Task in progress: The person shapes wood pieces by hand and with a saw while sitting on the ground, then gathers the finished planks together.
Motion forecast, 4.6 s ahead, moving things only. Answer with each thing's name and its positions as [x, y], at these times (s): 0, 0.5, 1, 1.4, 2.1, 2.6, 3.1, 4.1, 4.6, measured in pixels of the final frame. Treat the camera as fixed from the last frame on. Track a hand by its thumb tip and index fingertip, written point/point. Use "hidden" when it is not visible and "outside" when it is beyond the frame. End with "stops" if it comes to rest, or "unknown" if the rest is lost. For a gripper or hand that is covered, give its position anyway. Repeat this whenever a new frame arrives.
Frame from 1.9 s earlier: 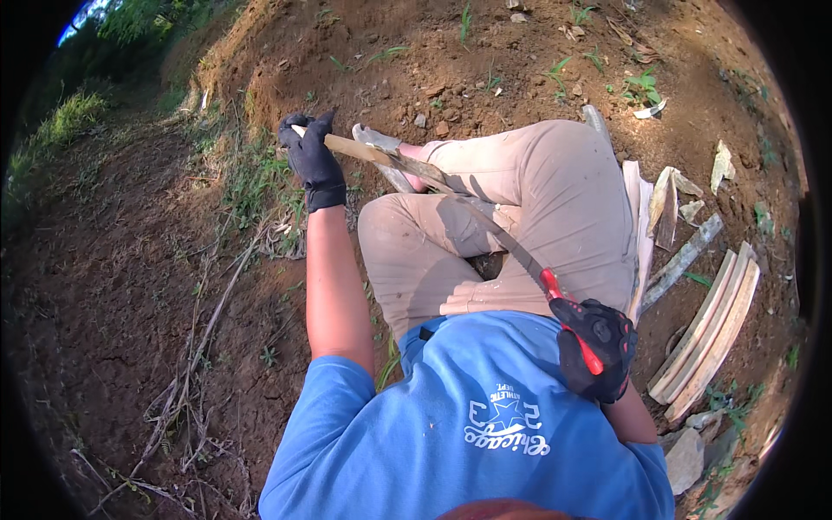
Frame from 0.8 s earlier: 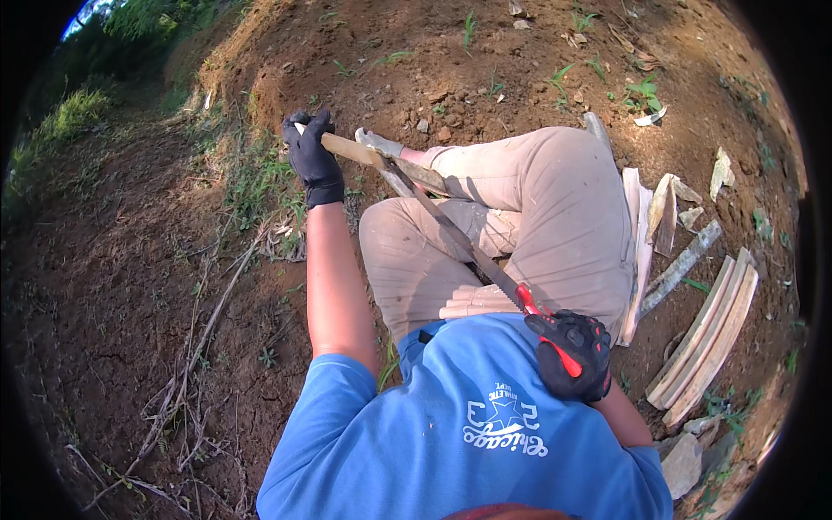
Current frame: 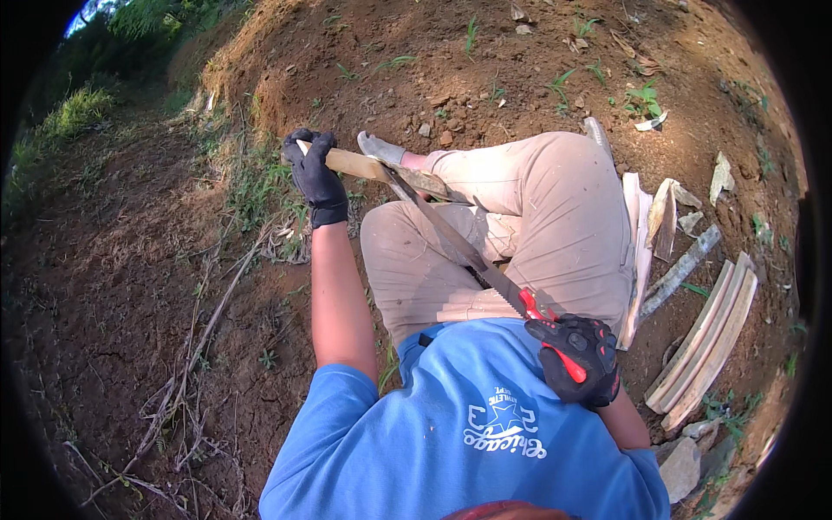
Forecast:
hand saw with red handle and blue blade: [481, 264] [515, 266] [492, 263] [510, 252] [496, 272] [511, 261] [505, 269] [489, 241] [493, 246]
flat pale wood piece: [372, 169] [373, 180] [372, 184] [376, 187] [381, 186] [383, 188] [377, 186] [382, 194] [383, 194]
left hand: [323, 138]/[307, 133] [338, 161]/[317, 152] [344, 171]/[320, 157] [347, 177]/[324, 164] [363, 176]/[339, 160] [364, 177]/[342, 161] [354, 174]/[335, 159] [353, 178]/[338, 172] [358, 181]/[336, 174]
right hand: [554, 350]/[539, 328] [559, 342]/[551, 317] [559, 359]/[547, 331] [573, 327]/[568, 298] [589, 330]/[572, 301] [584, 342]/[571, 315] [580, 359]/[567, 331] [552, 294]/[544, 270] [558, 321]/[545, 294]

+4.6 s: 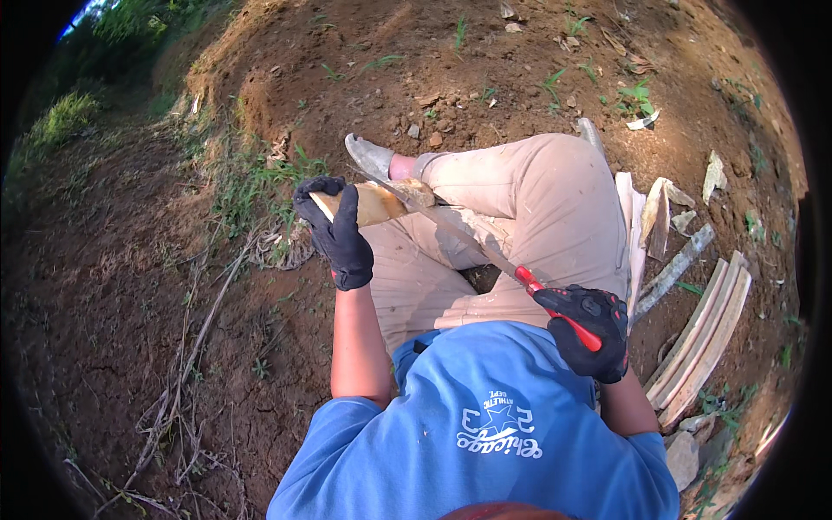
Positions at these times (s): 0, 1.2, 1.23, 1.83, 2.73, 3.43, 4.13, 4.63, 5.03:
hand saw with red handle and blue blade: [489, 253] [491, 267] [491, 265] [495, 282] [493, 279] [505, 293] [517, 300] [526, 308] [516, 302]
flat pale wood piece: [374, 201] [371, 189] [368, 185] [367, 176] [372, 213] [375, 209] [387, 217] [406, 225] [407, 228]
left hand: [349, 189]/[325, 181] [333, 159]/[313, 164] [327, 155]/[310, 161] [292, 133]/[286, 153] [313, 207]/[307, 217] [327, 186]/[314, 207] [356, 198]/[340, 216] [382, 231]/[368, 228] [385, 233]/[368, 232]
right hand: [556, 328]/[543, 302] [569, 323]/[561, 298] [567, 329]/[559, 303] [547, 366]/[543, 356] [531, 340]/[524, 311] [558, 380]/[552, 362] [573, 388]/[566, 372] [582, 394]/[578, 367] [562, 383]/[553, 346]

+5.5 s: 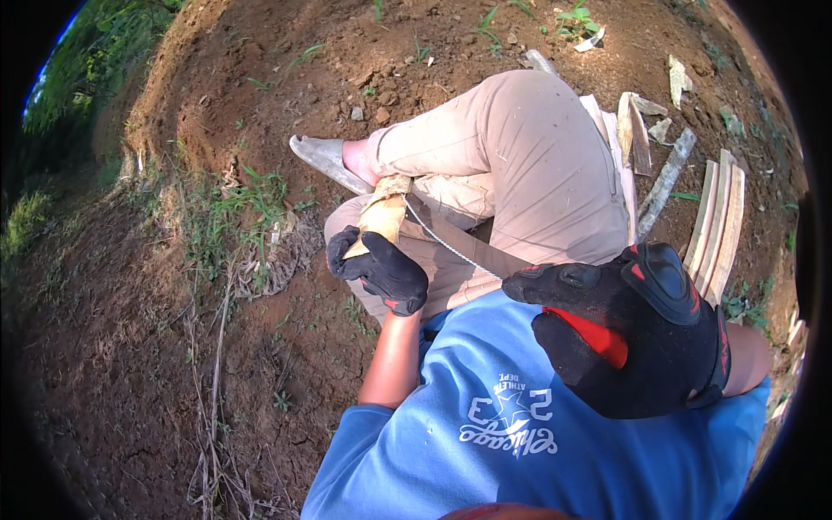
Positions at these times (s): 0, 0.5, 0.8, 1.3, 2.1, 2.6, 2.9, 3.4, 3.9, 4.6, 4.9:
hand saw with red handle and blue blade: [491, 259] [517, 252] [524, 243] [522, 209] [495, 258] [507, 246] [504, 228] [495, 245] [498, 252] [493, 245] [493, 219]
flat pale wood piece: [381, 216] [378, 216] [368, 209] [366, 209] [364, 209] [362, 210] stops
left hand: [365, 232]/[340, 236] [357, 229]/[338, 237] [353, 215]/[327, 220] [362, 208]/[325, 221] [375, 202]/[332, 214] [372, 210]/[326, 217] [370, 207]/[324, 216] [368, 207]/[325, 217] [372, 206]/[326, 215] [370, 208]/[326, 219] [365, 209]/[322, 220]
right hand: [559, 334]/[534, 291] [584, 311]/[568, 277] [601, 310]/[579, 280] [602, 277]/[560, 257] [572, 316]/[544, 286] [550, 346]/[527, 320] [565, 311]/[532, 297] [559, 314]/[527, 287] [558, 328]/[539, 289] [555, 319]/[528, 291] [565, 292]/[528, 281]

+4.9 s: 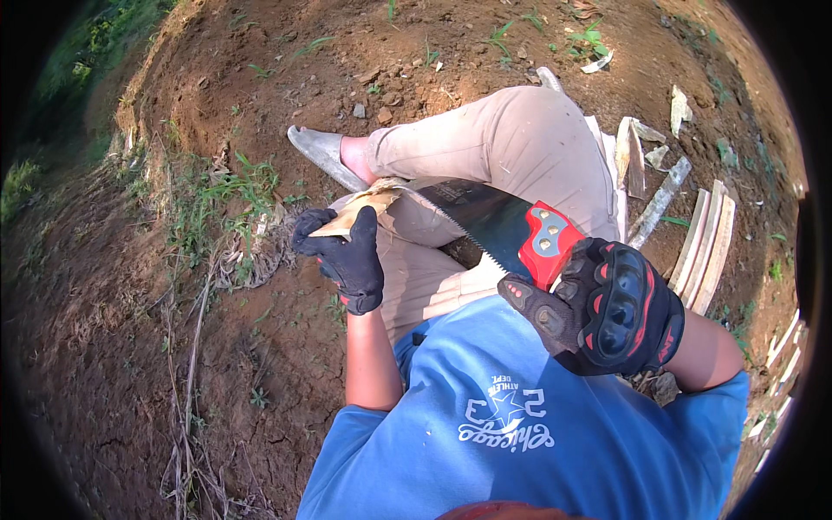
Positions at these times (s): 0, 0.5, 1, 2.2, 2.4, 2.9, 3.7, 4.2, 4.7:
hand saw with red handle and blue blade: [501, 229] [508, 267] [506, 234] [492, 264] [470, 256] [465, 249] [466, 246] [670, 181] [616, 174]
flat pale wood piece: [358, 211] [355, 211] [358, 209] [348, 198] [354, 205] [352, 209] [350, 202] [331, 216] [310, 251]
left hand: [365, 207]/[319, 214] [366, 206]/[320, 213] [365, 205]/[318, 213] [328, 197]/[292, 206] [349, 208]/[308, 215] [355, 207]/[315, 216] [336, 201]/[302, 210] [308, 226]/[278, 220] [322, 288]/[253, 255]
right hand: [564, 306]/[531, 293] [559, 324]/[534, 294] [544, 278]/[522, 246] [546, 288]/[523, 263] [535, 283]/[512, 255] [521, 314]/[492, 282] [551, 278]/[523, 249] [678, 255]/[684, 225] [611, 222]/[618, 192]

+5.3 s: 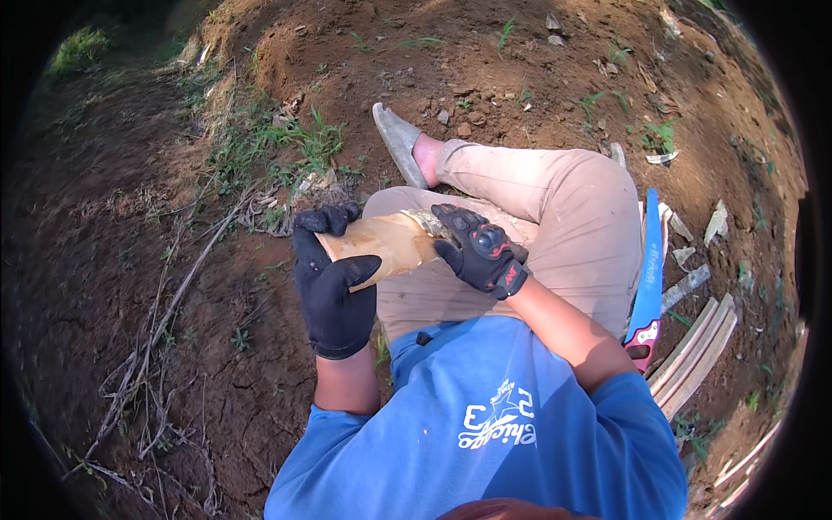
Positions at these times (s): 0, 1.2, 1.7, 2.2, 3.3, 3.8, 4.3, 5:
flat pale wood piece: [390, 243] [420, 234] [432, 256] [439, 260] [436, 252] [413, 236] [422, 232] [414, 220]
strip of bark: [426, 222] [458, 205] hidden hidden [468, 217] [453, 208] [461, 203] [454, 194]
left hand: [363, 270]/[328, 216] [430, 265]/[383, 210] [450, 295]/[415, 235] [454, 305]/[424, 244] [448, 302]/[420, 237] [419, 262]/[379, 203] [430, 248]/[393, 198] [408, 220]/[379, 176]
right hand: [434, 246]/[439, 208] [454, 216]/[456, 207] [436, 217]/[444, 208] [459, 223]/[450, 213] [475, 219]/[462, 200] [451, 230]/[468, 206] [452, 217]/[456, 210] [452, 210]/[455, 212]

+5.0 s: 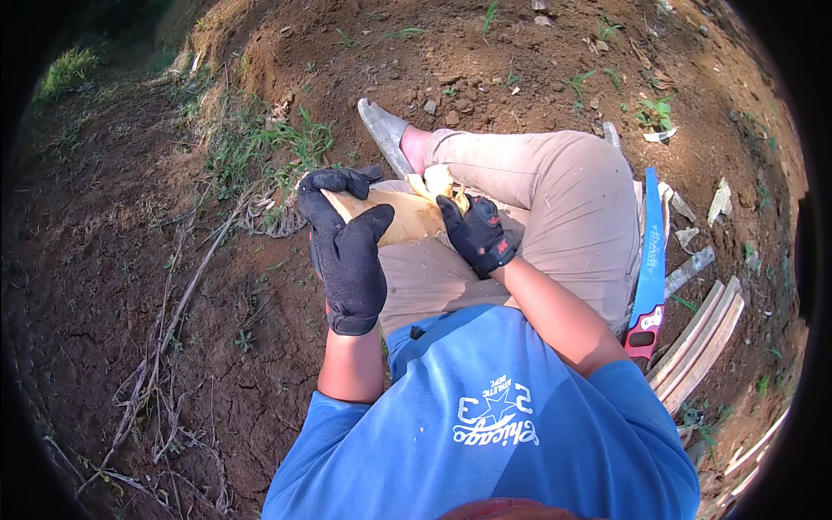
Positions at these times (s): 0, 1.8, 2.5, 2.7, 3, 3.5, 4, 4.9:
flat pale wood piece: [397, 216] [376, 219] [368, 227] [372, 227] [343, 253] [346, 257] [338, 250] [356, 253]
strip of bark: [439, 186] [686, 168] [725, 242] stops
left hand: [379, 219]/[349, 177] [294, 234]/[286, 172] [278, 240]/[280, 193] [267, 254]/[272, 188] [265, 299]/[253, 226] [296, 259]/[279, 235] [277, 246]/[269, 219] [309, 251]/[294, 230]
right hand: [439, 202]/[444, 204] [671, 185]/[670, 160] [559, 240]/[574, 207] [468, 224]/[478, 178] [431, 227]/[433, 185] [417, 238]/[409, 215] [404, 233]/[409, 211] [428, 237]/[438, 239]

